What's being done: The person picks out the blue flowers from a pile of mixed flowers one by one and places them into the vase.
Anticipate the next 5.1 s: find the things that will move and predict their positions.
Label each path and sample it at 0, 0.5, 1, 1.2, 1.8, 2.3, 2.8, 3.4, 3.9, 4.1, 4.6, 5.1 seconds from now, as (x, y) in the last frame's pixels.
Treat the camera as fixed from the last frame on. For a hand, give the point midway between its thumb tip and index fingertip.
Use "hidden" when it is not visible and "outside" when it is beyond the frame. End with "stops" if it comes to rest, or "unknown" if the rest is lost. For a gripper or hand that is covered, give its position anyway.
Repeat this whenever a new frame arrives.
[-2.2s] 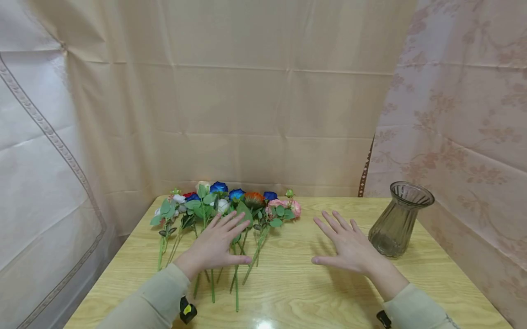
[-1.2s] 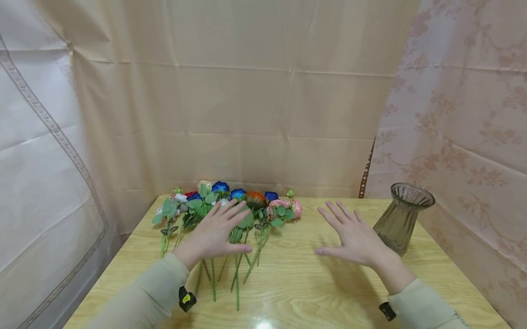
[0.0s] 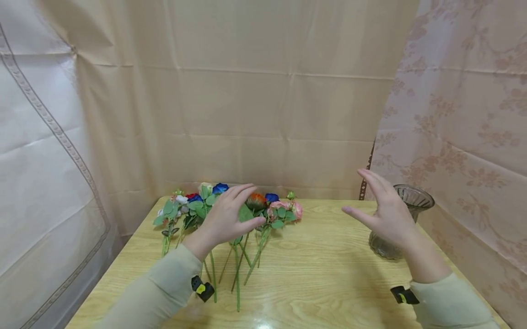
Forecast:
smoky ribbed glass vase: (411, 212) (411, 212) (411, 212) (411, 212) (411, 212) (411, 212) (411, 212) (411, 212) (411, 212) (400, 224) (394, 223) (384, 225)
left hand: (262, 203) (269, 199) (276, 197) (281, 198) (292, 204) (298, 209) (305, 214) (312, 217) (314, 219) (314, 219) (312, 220) (308, 222)
right hand: (352, 190) (373, 178) (399, 171) (406, 173) (424, 181) (428, 192) (417, 202) (405, 207) (404, 215) (403, 215) (401, 213) (391, 218)

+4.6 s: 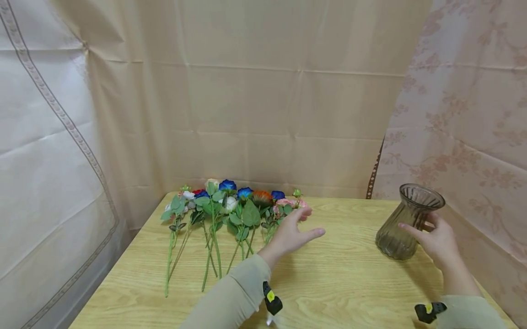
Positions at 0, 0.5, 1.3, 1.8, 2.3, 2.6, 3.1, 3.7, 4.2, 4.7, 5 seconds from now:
smoky ribbed glass vase: (408, 220) (398, 221) (371, 223) (353, 228) (339, 234) stops
left hand: (319, 218) (315, 220) (300, 223) (288, 227) (277, 232) (273, 233) (265, 219) (264, 214) (267, 221) (266, 236) (266, 246)
right hand: (410, 213) (400, 217) (375, 217) (357, 220) (343, 227) (341, 227) stops

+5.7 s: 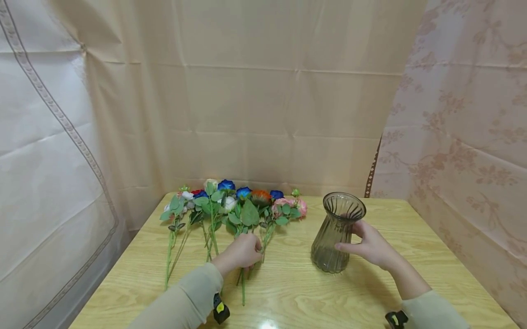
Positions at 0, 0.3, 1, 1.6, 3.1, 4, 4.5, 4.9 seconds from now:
pink flower sprig: (284, 214) (284, 214) (294, 216) (303, 222) stops
left hand: (263, 252) (261, 255) (273, 256) (278, 265) (273, 234) (260, 219) (255, 235) (253, 248)

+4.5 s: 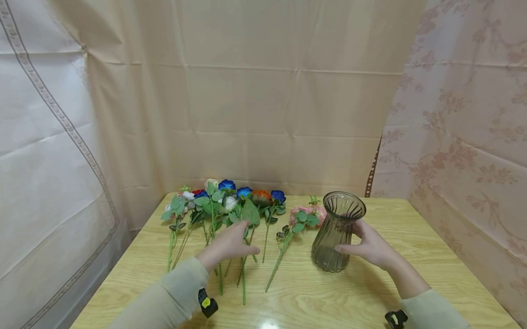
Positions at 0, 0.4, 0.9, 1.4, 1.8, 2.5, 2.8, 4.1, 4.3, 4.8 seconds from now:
orange flower: (259, 205) (259, 205) (259, 205) (259, 205) (259, 205) (259, 204) (259, 201) (269, 173) (277, 175) (291, 191)
left hand: (256, 235) (254, 247) (248, 260) (246, 258) (245, 255) (246, 254) (246, 250) (257, 228) (260, 229) (268, 240)

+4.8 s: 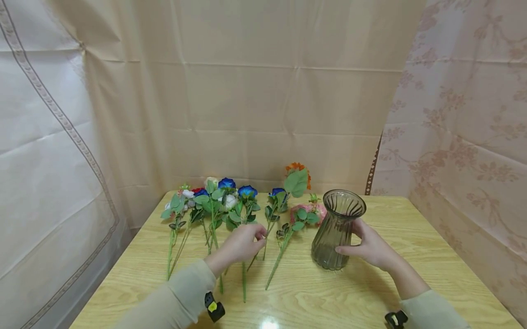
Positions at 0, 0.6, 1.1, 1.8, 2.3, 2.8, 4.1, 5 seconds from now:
orange flower: (291, 189) (303, 219) (305, 232) (305, 224) (307, 229) stops
left hand: (268, 238) (275, 262) (275, 268) (271, 264) (272, 265) (268, 250) (245, 215) (243, 220)

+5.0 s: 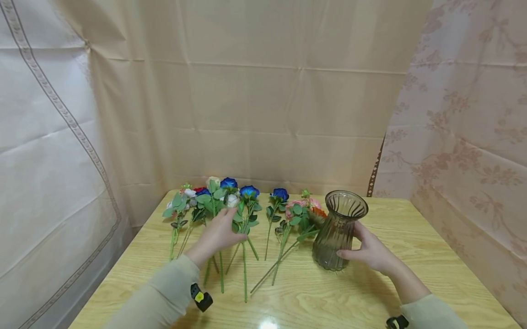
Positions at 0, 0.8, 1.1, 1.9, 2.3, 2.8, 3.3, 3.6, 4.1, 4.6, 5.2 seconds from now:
two-tone blue rose: (249, 196) (249, 196) (249, 196) (249, 196) (249, 196) (250, 195) (251, 194) (255, 187) (259, 175) (255, 162) (243, 150)
left hand: (244, 220) (245, 234) (246, 240) (238, 249) (239, 249) (235, 246) (236, 244) (241, 238) (243, 233) (245, 225) (243, 221)

